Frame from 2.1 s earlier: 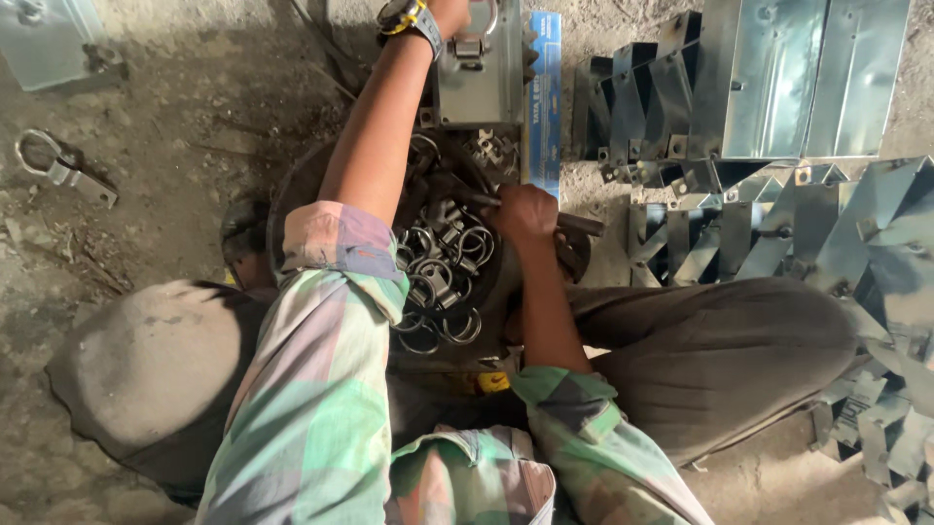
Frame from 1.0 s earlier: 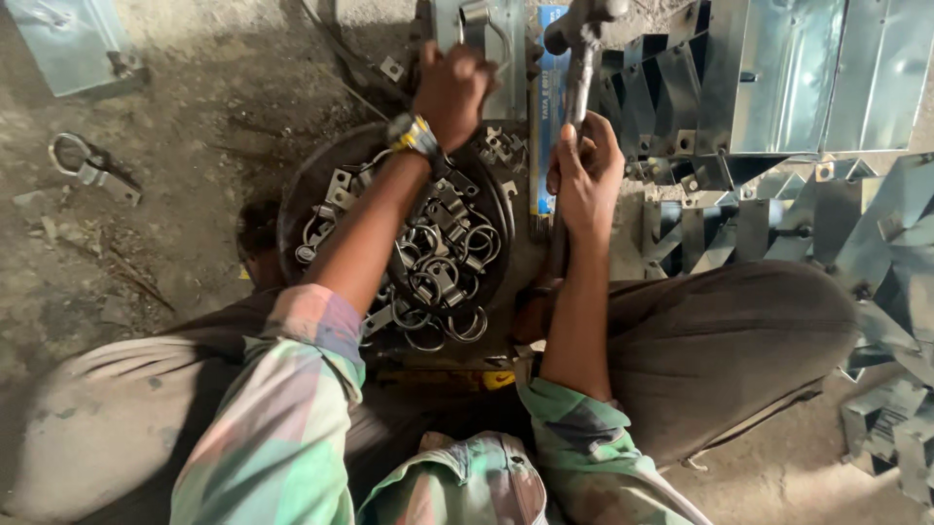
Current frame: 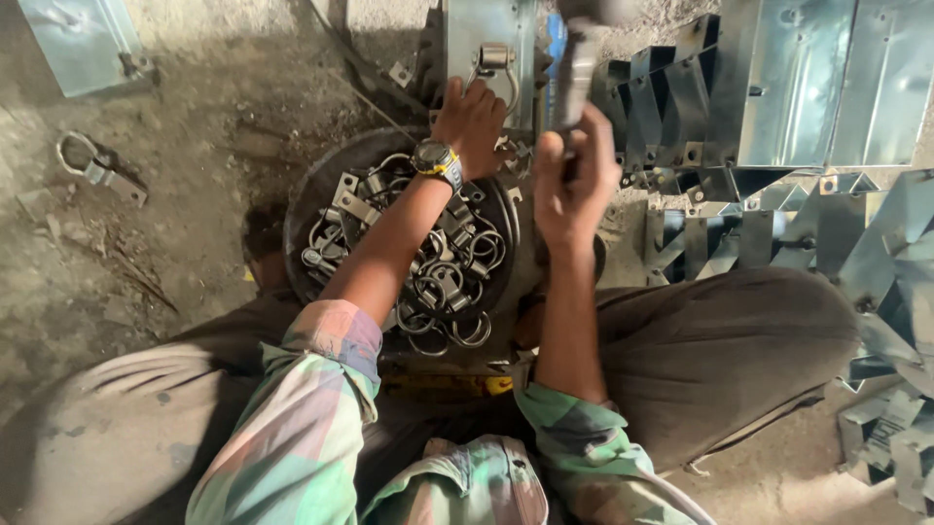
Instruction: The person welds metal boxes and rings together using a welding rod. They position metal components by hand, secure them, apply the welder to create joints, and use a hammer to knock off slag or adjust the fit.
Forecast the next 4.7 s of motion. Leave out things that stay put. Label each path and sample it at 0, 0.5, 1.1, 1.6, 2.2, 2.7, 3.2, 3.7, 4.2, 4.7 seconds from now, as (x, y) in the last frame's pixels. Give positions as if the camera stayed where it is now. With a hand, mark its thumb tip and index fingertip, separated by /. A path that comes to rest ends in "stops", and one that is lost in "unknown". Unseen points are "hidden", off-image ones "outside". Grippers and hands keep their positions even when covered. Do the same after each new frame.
galvanized metal box: (489, 61) (482, 55) (487, 43) outside outside (497, 48) (471, 40) outside (496, 13) (473, 18)
ball-peen hammer: (571, 90) (540, 82) (515, 101) (676, 101) (618, 103) (576, 129) (595, 133) (587, 117) (579, 62) (559, 44)
metal ring latch with flat tab: (495, 64) (490, 61) (484, 71) (480, 43) (473, 4) (495, 51) (492, 42) (488, 30) (517, 58) (503, 47)
left hand: (504, 149)/(492, 113) (486, 121)/(487, 117) (484, 121)/(486, 115) (491, 5)/outside (462, 52)/(489, 16) (492, 17)/(493, 8) (535, 36)/(496, 18) (436, 19)/outside (470, 81)/(472, 65) (515, 13)/outside
right hand: (554, 133)/(558, 110) (527, 129)/(537, 110) (507, 137)/(516, 124) (646, 129)/(646, 105) (599, 129)/(591, 120) (536, 131)/(557, 140) (568, 127)/(574, 126) (567, 124)/(562, 133) (541, 43)/(572, 55) (519, 45)/(560, 38)

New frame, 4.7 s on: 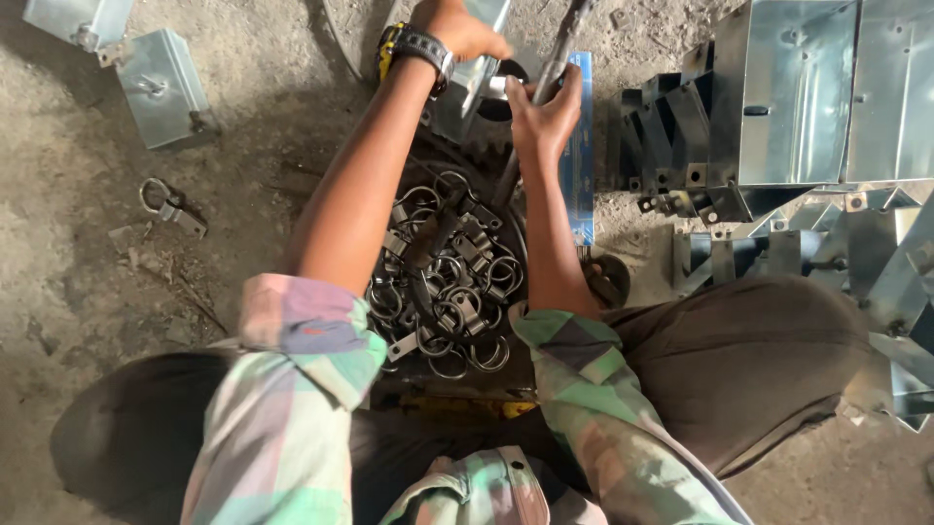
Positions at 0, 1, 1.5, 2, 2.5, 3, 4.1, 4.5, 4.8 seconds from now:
galvanized metal box: (470, 66) (481, 32) hidden hidden hidden hidden (459, 81) (459, 86) (452, 86)
ball-peen hammer: (549, 80) (534, 175) (493, 172) (513, 192) (494, 224) hidden (502, 270) stops
welding electrode holder with rod: (433, 238) (433, 238) (433, 238) (433, 238) (433, 238) (417, 221) (586, 243) (611, 228) (641, 225)
metal ring latch with flat tab: (499, 88) hidden hidden hidden hidden hidden (462, 66) (463, 75) (451, 76)
left hand: (505, 57)/(466, 16) (502, 32)/(481, 28) (499, 44)/(477, 40) unknown
right hand: (512, 84)/(549, 75) (529, 178)/(537, 183) (494, 175)/(507, 180) (505, 203)/(510, 201) (490, 224)/(509, 216) (454, 195)/(449, 203) (610, 209)/(603, 195) (572, 193)/(615, 194) (565, 193)/(632, 204)

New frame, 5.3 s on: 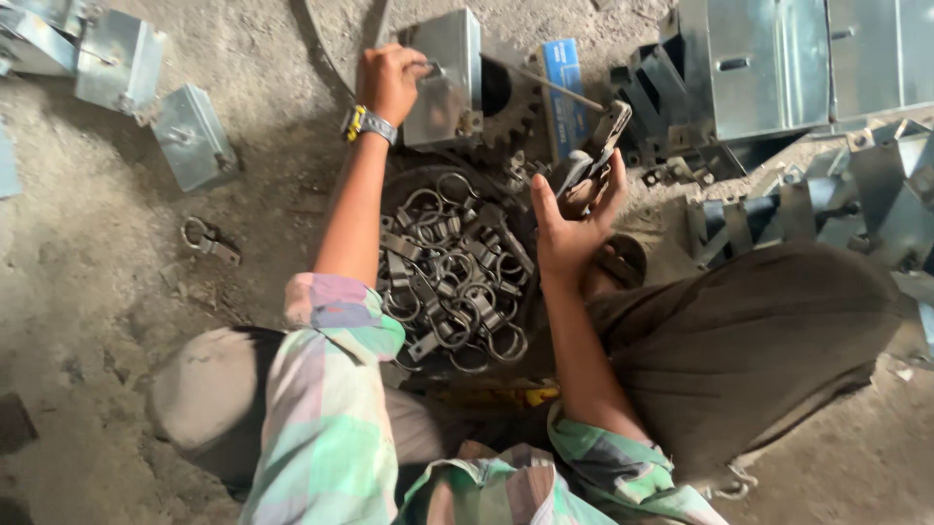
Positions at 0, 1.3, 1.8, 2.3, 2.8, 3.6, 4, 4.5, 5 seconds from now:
galvanized metal box: (442, 79) (452, 97) (449, 92) (450, 94) (452, 95) (454, 100) (450, 97) (453, 93) (458, 93)
welding electrode holder with rod: (593, 163) (577, 157) (576, 154) (583, 162) (588, 169) (575, 165) (571, 160) (573, 162) (576, 174)
left hand: (424, 65)/(424, 60) (436, 53)/(434, 48) (432, 50)/(430, 46) (436, 46)/(429, 44) (439, 50)/(428, 45) (446, 50)/(423, 41) (438, 51)/(423, 41) (431, 52)/(418, 42) (442, 57)/(435, 55)
right hand: (539, 180)/(614, 153) (534, 174)/(602, 141) (530, 177)/(597, 141) (550, 173)/(601, 151) (569, 174)/(579, 173) (526, 186)/(600, 152) (522, 183)/(596, 149) (531, 179)/(554, 164) (535, 186)/(581, 168)

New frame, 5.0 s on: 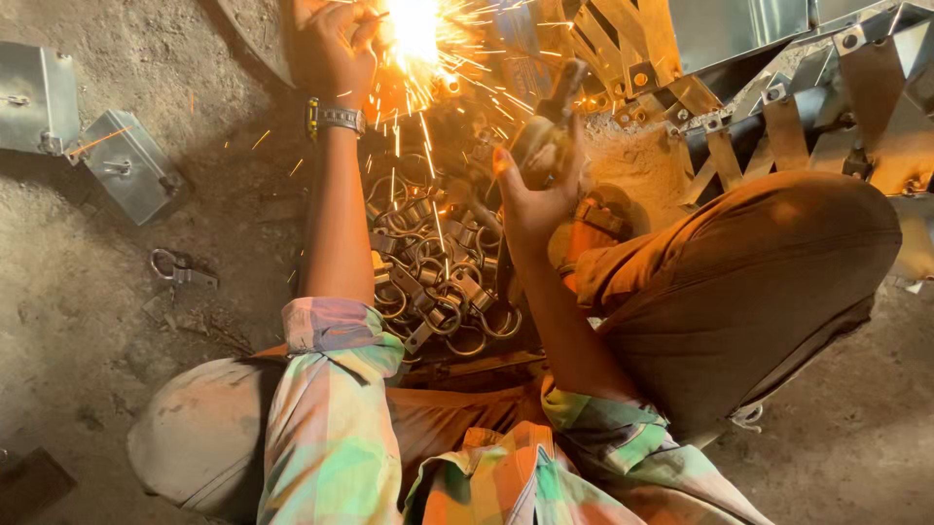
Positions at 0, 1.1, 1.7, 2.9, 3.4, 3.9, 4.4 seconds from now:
galvanized metal box: (406, 55) (393, 43) (332, 7) (392, 85) (385, 70) (388, 60) (386, 61)
welding electrode holder with rod: (543, 128) (597, 123) (603, 133) (532, 112) (512, 113) (513, 102) (531, 102)
metal ring latch with flat tab: hidden (390, 24) (383, 25) (396, 68) (384, 55) hidden hidden
left hand: (379, 17)/(371, 17) (470, 109)/(363, 86) (262, 76)/(277, 36) (346, 143)/(291, 66) (337, 128)/(292, 65) (341, 131)/(308, 85) (337, 122)/(310, 80)
right hand: (504, 148)/(551, 118) (542, 143)/(621, 116) (569, 139)/(643, 109) (491, 148)/(562, 87) (467, 154)/(535, 87) (473, 156)/(542, 78) (496, 144)/(561, 77)

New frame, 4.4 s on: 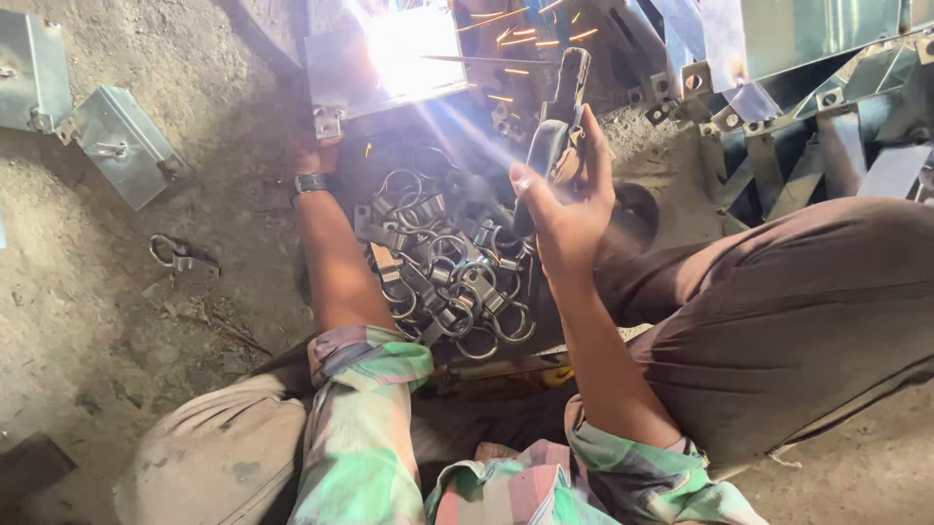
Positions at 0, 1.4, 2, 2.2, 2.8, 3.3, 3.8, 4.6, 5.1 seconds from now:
galvanized metal box: (387, 66) (414, 50) (317, 57) (351, 34) (368, 53) (373, 46) (378, 50) (377, 50) (385, 48)
welding electrode holder with rod: (555, 131) (576, 75) (536, 81) (582, 47) (522, 88) (463, 80) (458, 91) (454, 95) (464, 94)
metal ring latch with flat tab: hidden (447, 22) (375, 44) (406, 42) (409, 28) (414, 22) stops
left hand: (334, 127)/(306, 81) (398, 96)/(322, 27) (366, 96)/(264, 39) (414, 77)/outside (387, 105)/(296, 47) (391, 94)/(291, 12) (394, 97)/(284, 12) (395, 100)/(289, 18) (391, 97)/(301, 19)
right hand: (518, 172)/(585, 107) (543, 160)/(613, 55) (525, 165)/(574, 50) (540, 144)/(636, 24) (521, 172)/(549, 54) (486, 165)/(472, 61) (487, 168)/(463, 70) (484, 167)/(463, 76) (485, 165)/(477, 68)

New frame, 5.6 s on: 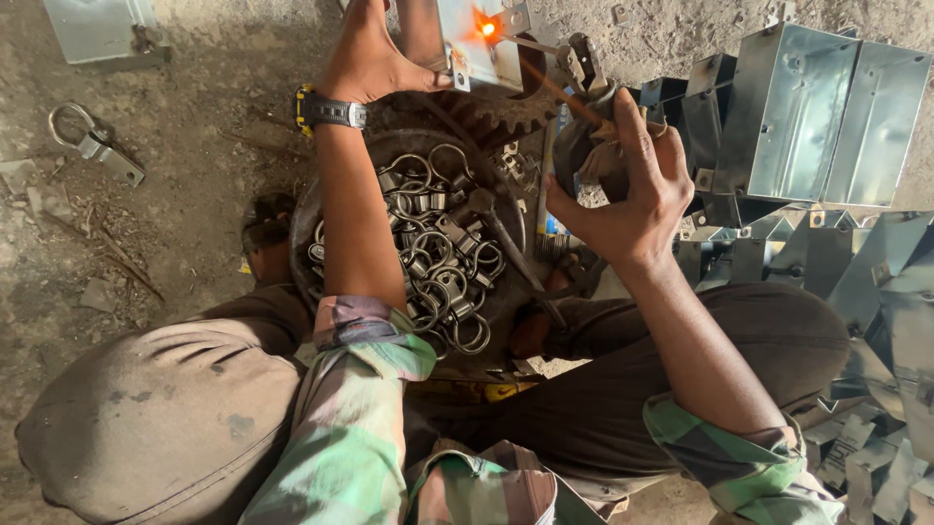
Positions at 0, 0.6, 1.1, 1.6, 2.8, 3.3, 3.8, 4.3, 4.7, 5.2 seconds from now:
galvanized metal box: (463, 38) (464, 37) (452, 34) (415, 25) hidden hidden hidden hidden hidden hidden
welding electrode holder with rod: (587, 105) (588, 107) (655, 83) outside outside (499, 89) (507, 136) (506, 216) (436, 235) (368, 273)
metal ring latch with flat tab: (509, 22) (515, 23) (489, 25) (440, 24) hidden hidden hidden hidden hidden hidden
metal ring latch with flat tab: hidden hidden hidden hidden hidden hidden hidden hidden (259, 209) (123, 298)
left hand: (444, 79)/outside (445, 82)/outside (421, 86)/outside (402, 79)/outside (296, 115)/(242, 91) (335, 178)/(331, 170) (364, 215)/(350, 209) (416, 252)/(406, 252) (252, 209)/(245, 201) (56, 365)/(72, 298)
right hand: (560, 174)/(620, 100) (561, 174)/(590, 131) (590, 145)/(703, 69) (612, 12)/outside outside (552, 23)/(536, 57) (544, 95)/(525, 101) (528, 208)/(516, 209) (434, 249)/(450, 215) (365, 264)/(385, 245)

